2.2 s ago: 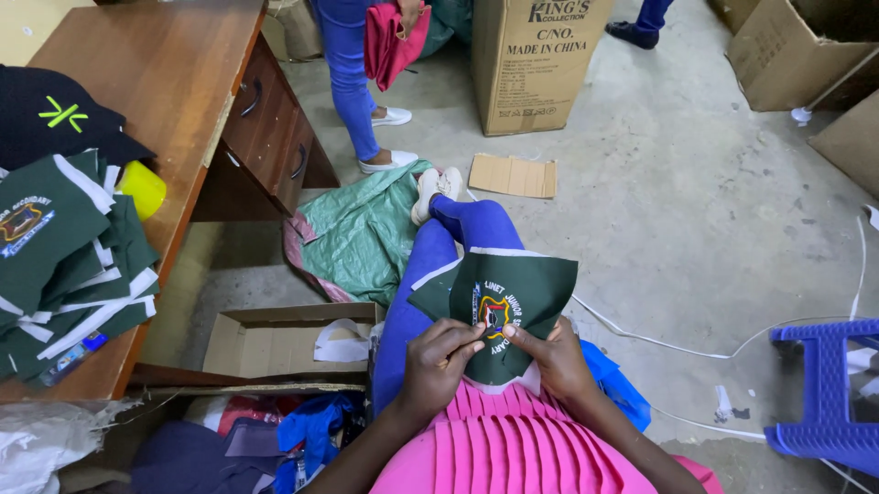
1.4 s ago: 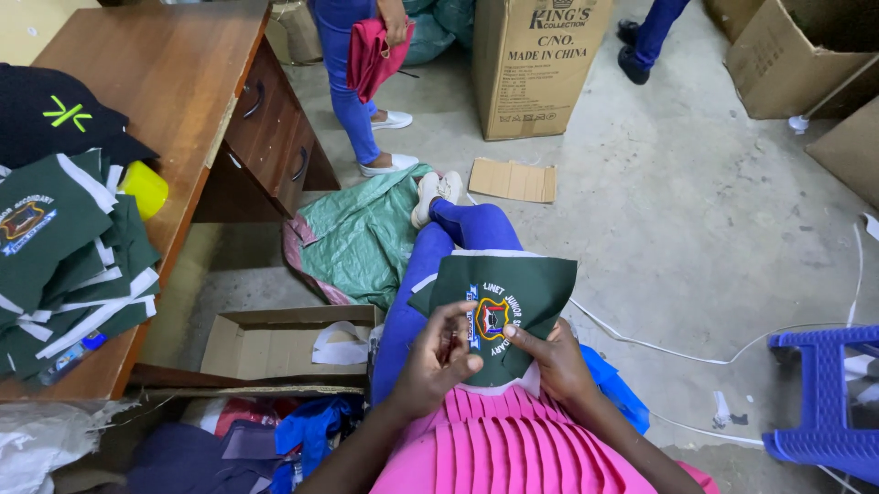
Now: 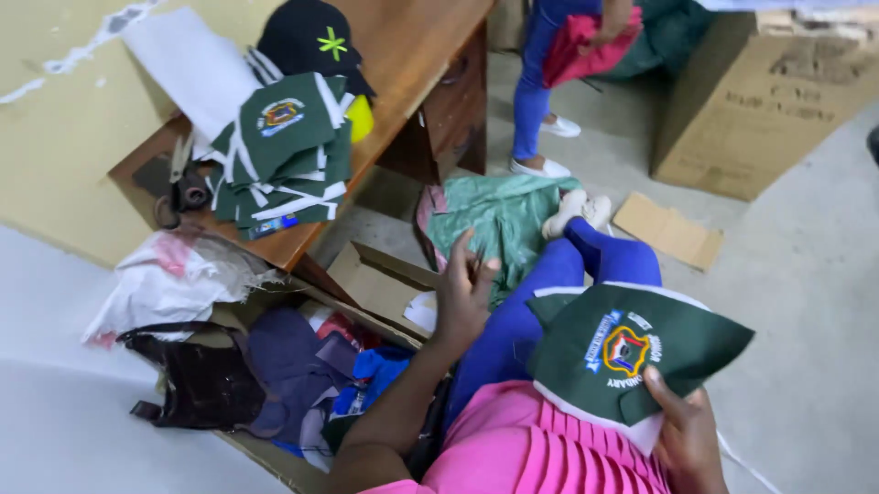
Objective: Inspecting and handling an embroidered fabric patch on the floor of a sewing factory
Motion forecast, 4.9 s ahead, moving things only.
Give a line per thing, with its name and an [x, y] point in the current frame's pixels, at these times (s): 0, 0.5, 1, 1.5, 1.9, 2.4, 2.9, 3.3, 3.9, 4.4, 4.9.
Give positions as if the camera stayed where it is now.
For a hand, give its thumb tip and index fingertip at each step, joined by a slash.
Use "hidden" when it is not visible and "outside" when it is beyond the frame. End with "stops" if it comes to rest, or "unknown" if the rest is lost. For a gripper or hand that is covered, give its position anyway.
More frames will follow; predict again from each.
green embroidered fabric patch: [635, 350] [635, 341] [633, 343] [632, 344] [630, 346] [653, 345] [644, 354] [635, 355] [625, 348] stops
blue lighter: [271, 225] [271, 225] [271, 225] [281, 228] [268, 224] [552, 359] [591, 359] [594, 356] [606, 357] [597, 335] [592, 326]
red thread snips: [471, 266] [373, 247] [296, 232] [299, 242] stops
left hand: [494, 264]/[472, 232] [298, 251]/[295, 230] [287, 246]/[284, 225] [280, 239]/[282, 228] [270, 242]/[271, 224] [560, 362]/[573, 358] [594, 336]/[593, 364] [598, 333]/[596, 364] [608, 337]/[601, 369] [597, 311]/[583, 345] [594, 301]/[581, 337]
right hand: [652, 373]/[638, 361] [650, 367]/[642, 349] [648, 369]/[642, 352] [646, 371]/[639, 354] [648, 371]/[637, 353] [660, 382]/[654, 357] [658, 393]/[635, 369] [648, 395]/[629, 375] [632, 398]/[615, 380] [631, 403]/[612, 399] [634, 401]/[616, 381]

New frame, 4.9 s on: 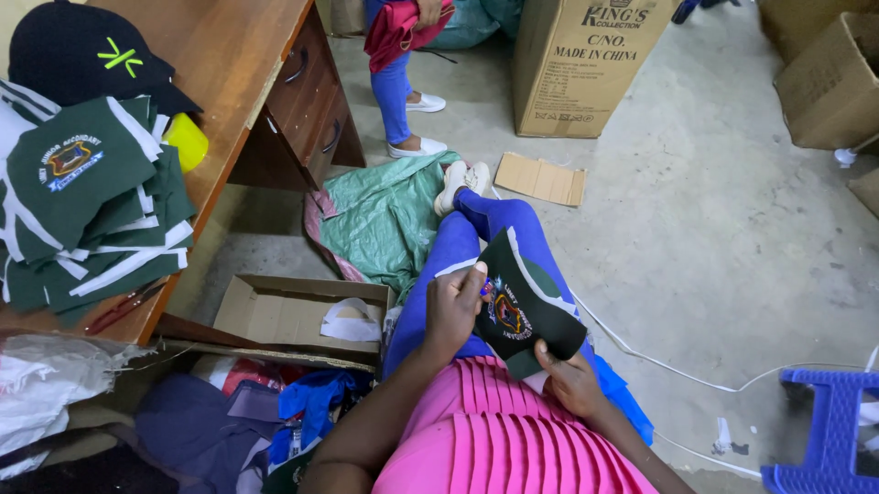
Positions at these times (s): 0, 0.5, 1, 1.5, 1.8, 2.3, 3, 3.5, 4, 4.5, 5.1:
green embroidered fabric patch: [523, 306] [531, 302] [534, 300] [536, 301] [536, 300] [528, 300] [520, 308] [528, 305] [416, 234] [88, 136] [88, 136]
blue lighter: [485, 292] [479, 298] [483, 309] [484, 314] [499, 327] hidden hidden [492, 302] [236, 269] outside [91, 283]
left hand: [480, 268]/[479, 304] [475, 278]/[474, 316] [482, 288]/[484, 318] [481, 295]/[480, 329] [499, 310]/[491, 337] [515, 320]/[501, 343] [506, 301]/[491, 329] [502, 312]/[532, 290] [370, 238]/[365, 232] outside [101, 287]/[101, 262]
right hand: [541, 346]/[524, 332] [551, 343]/[536, 327] [558, 336]/[540, 329] [560, 337]/[543, 338] [566, 335]/[547, 321] [558, 343]/[537, 332] [551, 348]/[529, 344] [556, 325]/[530, 321] [540, 310]/[512, 269] [515, 306]/[493, 297] [515, 309]/[494, 310]

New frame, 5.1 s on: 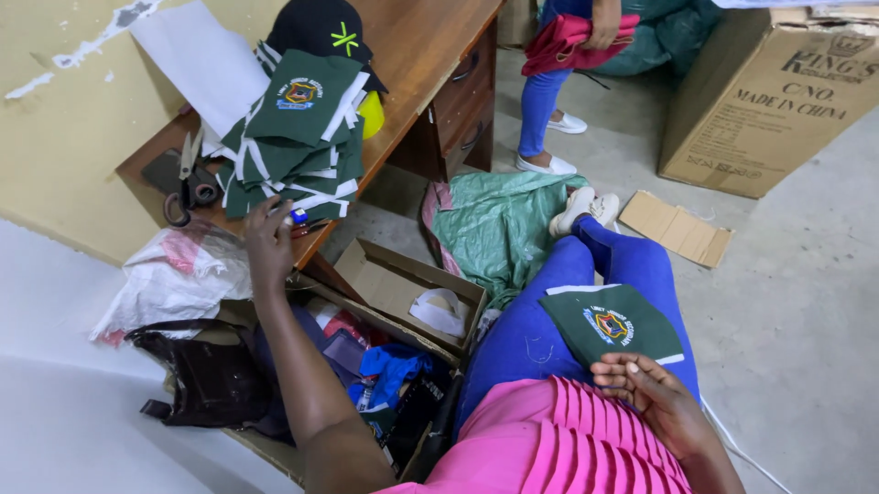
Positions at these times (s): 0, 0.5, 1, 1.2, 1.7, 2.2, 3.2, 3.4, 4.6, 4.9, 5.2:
green embroidered fabric patch: [611, 327] [611, 327] [693, 344] [794, 357] [668, 346] [791, 397] outside outside [871, 411] [857, 409] [818, 408]
blue lighter: [291, 218] [315, 233] stops
red thread snips: [305, 229] [434, 264] [555, 296] [561, 332] [569, 317] [578, 298] hidden hidden hidden hidden [663, 385]
left hand: [286, 221]/[292, 201] [318, 240]/[322, 236] [550, 323]/[550, 307] [570, 314]/[576, 329] [566, 315]/[570, 299] [588, 311]/[582, 287] [630, 401]/[657, 373] [630, 401]/[657, 372] [619, 394]/[650, 377] [618, 392]/[646, 364] [619, 392]/[648, 364]
right hand: [634, 366]/[608, 358] [667, 368]/[663, 356] [656, 376]/[649, 376] [703, 377]/[686, 349] [693, 393]/[716, 363] [672, 389]/[679, 361] [707, 412]/[719, 378] [702, 414]/[709, 380] [707, 405]/[696, 370] [704, 408]/[700, 373] [691, 412]/[685, 378]

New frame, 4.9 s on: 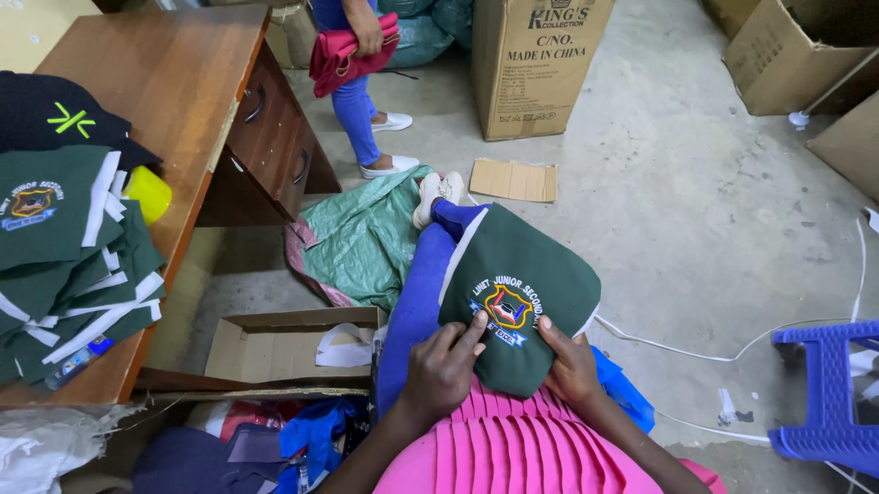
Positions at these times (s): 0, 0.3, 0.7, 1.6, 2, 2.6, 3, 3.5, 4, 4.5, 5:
green embroidered fabric patch: [519, 296] [518, 302] [511, 306] [513, 314] [513, 312] [515, 312] [513, 319] stops
red thread snips: hidden [490, 325] [494, 322] hidden hidden hidden [449, 327] [446, 330] [458, 333] [462, 335] [462, 327]
left hand: [478, 346]/[483, 311] [478, 346]/[485, 311] [485, 353]/[486, 324] [475, 346]/[473, 319] [473, 343]/[475, 321] [469, 341]/[469, 309] [462, 342]/[473, 316] [458, 343]/[468, 318] [463, 349]/[479, 326] [481, 344]/[486, 325] [475, 338]/[476, 316]
right hand: [543, 321]/[533, 295] [539, 329]/[527, 303] [538, 330]/[518, 308] [543, 333]/[524, 307] [543, 329]/[522, 307] [550, 328]/[521, 310] [551, 324]/[519, 316] [552, 322]/[516, 312] [549, 315]/[508, 315] [545, 302]/[511, 312] [543, 313]/[515, 313]

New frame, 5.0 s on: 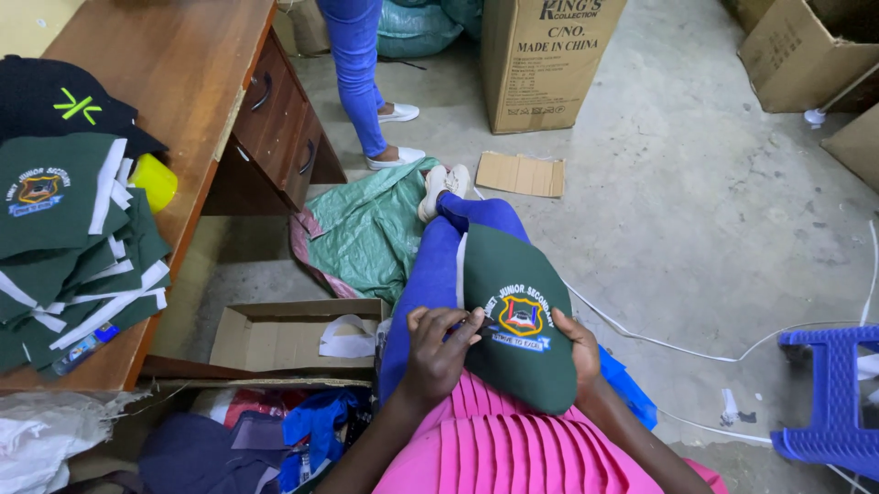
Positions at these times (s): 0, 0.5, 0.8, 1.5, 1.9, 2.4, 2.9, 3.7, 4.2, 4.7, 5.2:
red thread snips: [470, 321] [467, 318] [485, 319] [483, 319] [483, 321] [484, 319] [487, 321] stops
right hand: [552, 309]/[523, 308] [550, 333]/[533, 306] [550, 335]/[532, 304] [550, 333]/[533, 304] [545, 336]/[528, 304] [548, 337]/[532, 304] [549, 338]/[533, 304] [550, 331]/[538, 297] [546, 333]/[532, 304] stops

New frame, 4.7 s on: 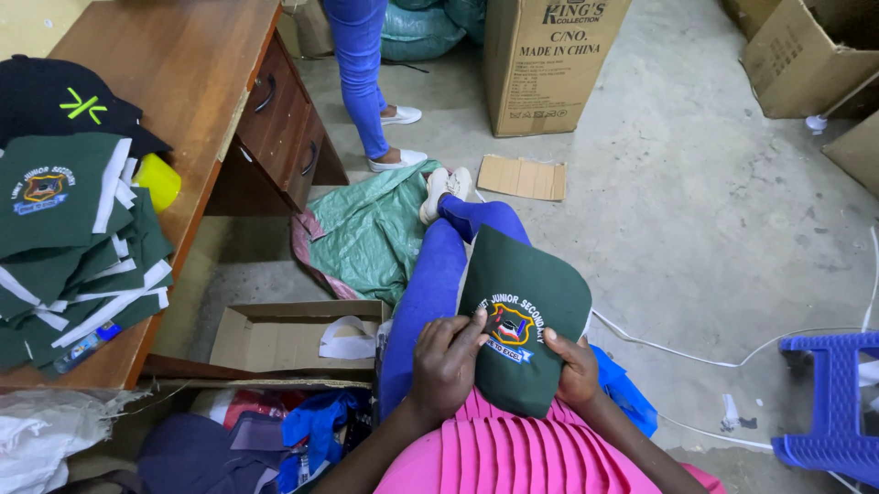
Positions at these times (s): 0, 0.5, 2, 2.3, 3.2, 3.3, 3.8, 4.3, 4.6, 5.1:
green embroidered fabric patch: [521, 320] [520, 319] [521, 318] [522, 321] [528, 316] [531, 314] [533, 307] [527, 306] stops
left hand: [481, 334]/[485, 311] [485, 341]/[486, 312] [479, 336]/[477, 309] [477, 333]/[479, 311] [494, 344]/[494, 312] [498, 341]/[498, 310] [506, 334]/[498, 303] [493, 330]/[490, 308] stops
right hand: [548, 334]/[532, 306] [544, 337]/[531, 309] [544, 336]/[532, 302] [541, 340]/[527, 310] [540, 344]/[535, 312] [539, 345]/[535, 312] [526, 351]/[513, 344] [533, 345]/[517, 330] [529, 346]/[519, 318] [529, 348]/[514, 343]

